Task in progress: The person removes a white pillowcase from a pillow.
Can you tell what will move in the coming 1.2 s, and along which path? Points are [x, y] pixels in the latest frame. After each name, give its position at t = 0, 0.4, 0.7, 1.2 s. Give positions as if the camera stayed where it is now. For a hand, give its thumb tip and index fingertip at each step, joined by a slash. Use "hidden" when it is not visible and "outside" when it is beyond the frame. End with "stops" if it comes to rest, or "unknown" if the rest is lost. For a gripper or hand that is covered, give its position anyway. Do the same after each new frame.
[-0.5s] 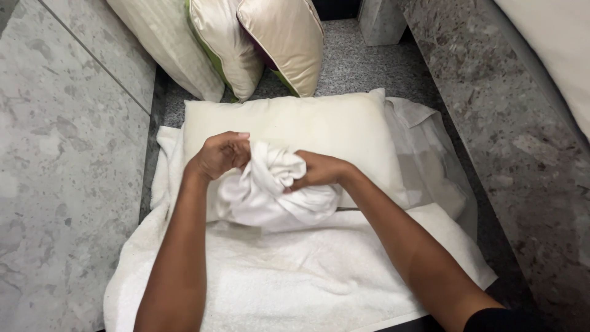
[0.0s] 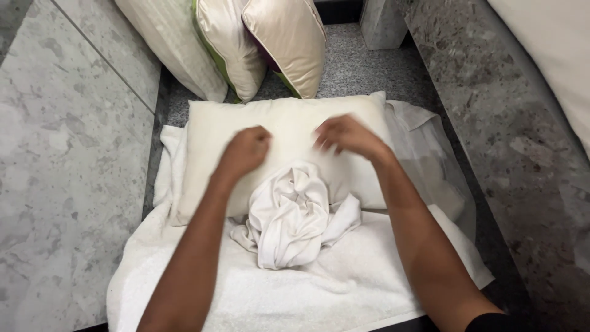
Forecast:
left hand: [267, 142]/[269, 138] [301, 209]/[302, 141] [318, 195]/[308, 134] [331, 190]/[305, 121]
right hand: [317, 133]/[316, 137] [359, 125]/[377, 139] [359, 119]/[376, 135] [365, 99]/[365, 106]

